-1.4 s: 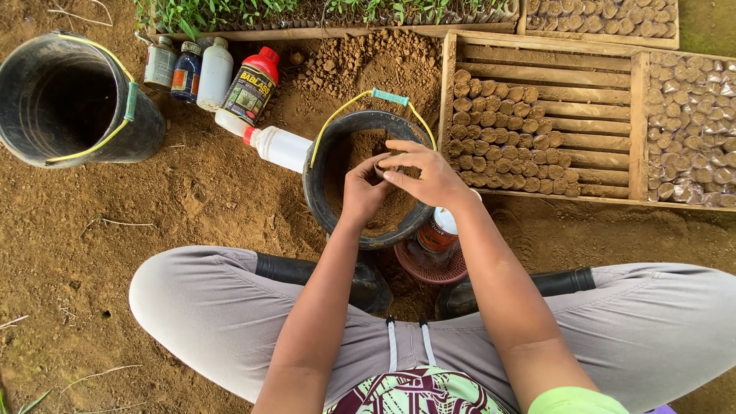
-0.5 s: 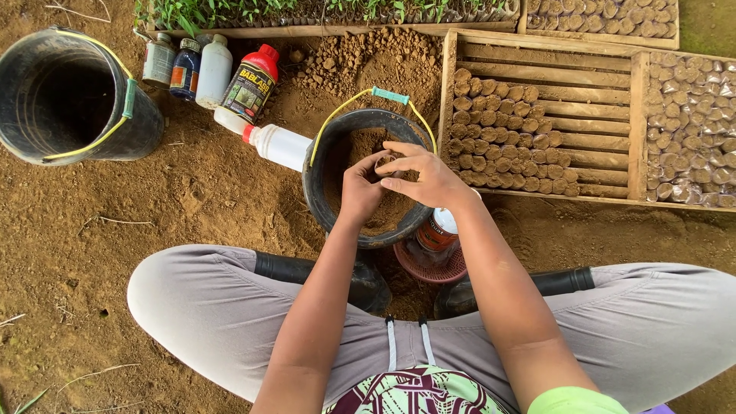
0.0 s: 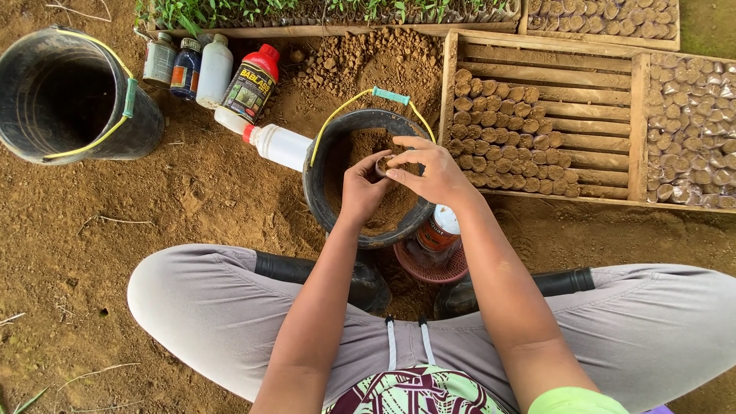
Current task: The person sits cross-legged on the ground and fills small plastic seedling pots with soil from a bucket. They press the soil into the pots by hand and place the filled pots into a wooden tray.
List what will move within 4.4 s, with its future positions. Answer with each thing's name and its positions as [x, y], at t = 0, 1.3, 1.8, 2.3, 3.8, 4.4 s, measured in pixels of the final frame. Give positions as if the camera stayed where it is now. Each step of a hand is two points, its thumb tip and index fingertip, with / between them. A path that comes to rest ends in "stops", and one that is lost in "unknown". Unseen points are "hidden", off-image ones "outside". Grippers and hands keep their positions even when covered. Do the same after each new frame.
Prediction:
small clear plastic seedling pot: [384, 166] [382, 164] [393, 172] [407, 179] [392, 170] [395, 169]
left hand: [397, 177]/[387, 153] [401, 169]/[385, 146] [410, 182]/[398, 158] [412, 191]/[412, 166] [403, 176]/[402, 156] [405, 180]/[402, 157]
right hand: [388, 173]/[387, 166] [385, 203]/[388, 199] [465, 115]/[443, 142] [452, 119]/[432, 155] [391, 158]/[390, 145] [383, 170]/[385, 148]

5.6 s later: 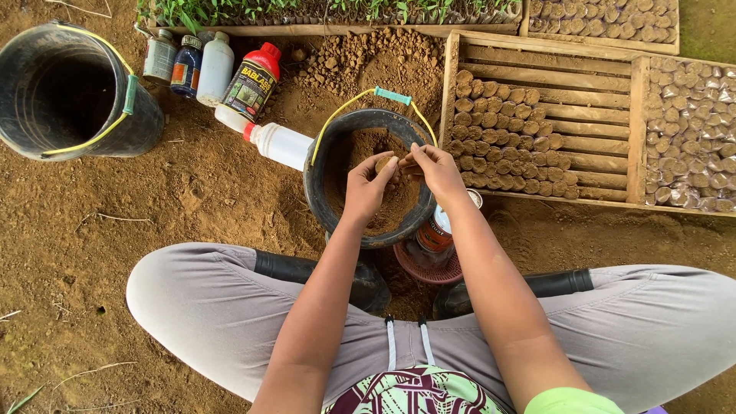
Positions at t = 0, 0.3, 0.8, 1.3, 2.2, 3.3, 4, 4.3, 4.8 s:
small clear plastic seedling pot: [385, 167] [385, 166] [387, 168] [383, 165] [383, 164] [401, 177] [388, 171] stops
left hand: [394, 163]/[390, 156] [393, 162]/[389, 155] [383, 154]/[394, 155] [388, 161]/[387, 152] [402, 173]/[384, 148] [392, 167]/[419, 182] [378, 159]/[396, 164] [398, 163]/[403, 163] [390, 161]/[399, 164]
right hand: [415, 145]/[405, 161] [412, 144]/[406, 158] [399, 149]/[398, 141] [409, 143]/[403, 137] [414, 151]/[409, 163] [397, 144]/[402, 152] [390, 152]/[401, 146] [417, 134]/[405, 135] [403, 146]/[398, 140]

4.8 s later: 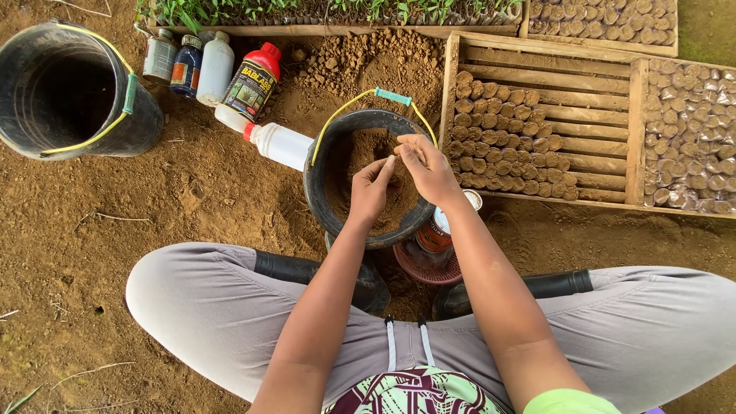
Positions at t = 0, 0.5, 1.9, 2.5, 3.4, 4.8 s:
small clear plastic seedling pot: [390, 168] [388, 169] [456, 163] [543, 162] [485, 53] [474, 58]
left hand: [391, 160]/[400, 163] [391, 159]/[392, 156] [421, 147]/[446, 155] [425, 168]/[396, 163] [435, 170]/[407, 162] [366, 159]/[352, 155]
right hand: [403, 145]/[398, 139] [414, 141]/[401, 138] [433, 184]/[436, 172] [519, 173]/[520, 164] [472, 82]/[473, 73] [385, 153]/[382, 156]

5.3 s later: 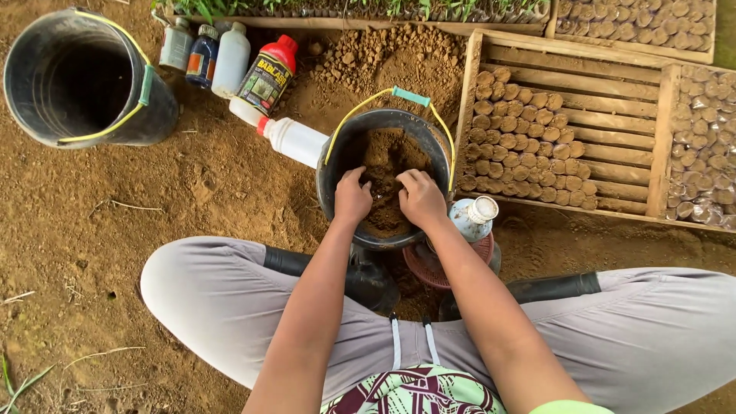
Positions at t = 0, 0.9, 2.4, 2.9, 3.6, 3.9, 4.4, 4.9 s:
small clear plastic seedling pot: hidden [393, 180] [401, 168] [380, 161] [389, 174] [391, 175] [378, 165] [379, 164]
left hand: [366, 183]/[362, 170] [383, 175]/[375, 157] [413, 199]/[404, 180] [386, 191]/[384, 174] [398, 213]/[393, 187] [397, 213]/[393, 189] [386, 204]/[381, 177] [384, 204]/[383, 178]
right hand: [407, 187]/[397, 180] [403, 167]/[399, 159] [410, 166]/[415, 159] [395, 218]/[395, 201] [400, 182]/[391, 169] [409, 179]/[394, 171] [414, 180]/[403, 171] [396, 217]/[397, 210]

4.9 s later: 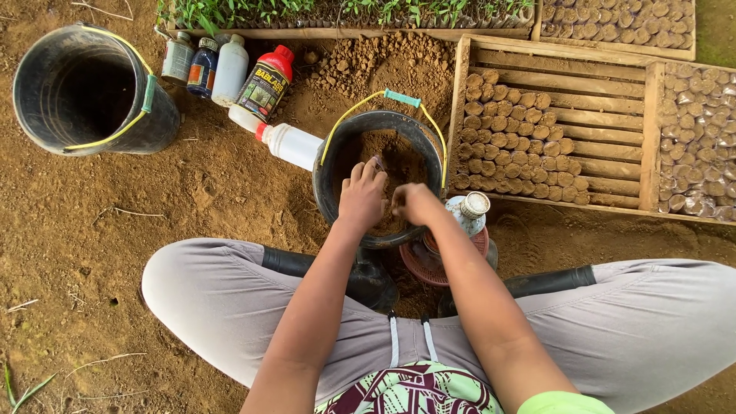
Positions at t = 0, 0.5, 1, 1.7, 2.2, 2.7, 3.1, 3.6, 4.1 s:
small clear plastic seedling pot: [377, 163] [387, 173] [391, 171] [403, 179] [389, 174] stops
left hand: [383, 203]/[381, 176] [392, 211]/[389, 182] [389, 209]/[390, 182] [405, 195]/[406, 153] [390, 183]/[389, 165] stops
right hand: [395, 214]/[396, 208] [395, 174]/[383, 162] [411, 178]/[391, 169] [408, 181]/[396, 169] [404, 177]/[398, 163] [390, 177]/[389, 177] [391, 179]/[389, 169] [392, 183]/[396, 181] [389, 169]/[388, 169]

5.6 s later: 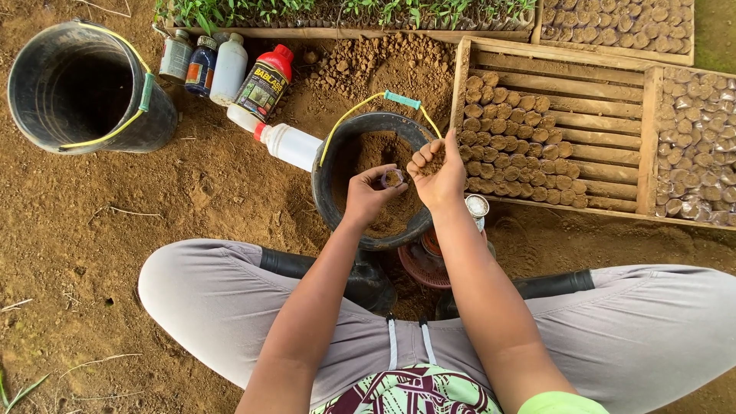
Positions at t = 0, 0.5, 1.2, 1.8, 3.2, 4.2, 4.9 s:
left hand: [404, 189]/[393, 168] [408, 193]/[404, 173] [396, 182]/[386, 163] [389, 182]/[381, 161] [409, 191]/[405, 173] [404, 184]/[396, 165] [390, 166]/[387, 158]
right hand: [457, 130]/[436, 151] [454, 132]/[433, 163] [391, 169]/[394, 158] [385, 179]/[394, 178] [454, 126]/[433, 158] [399, 147]/[388, 173] [387, 223]/[396, 213]

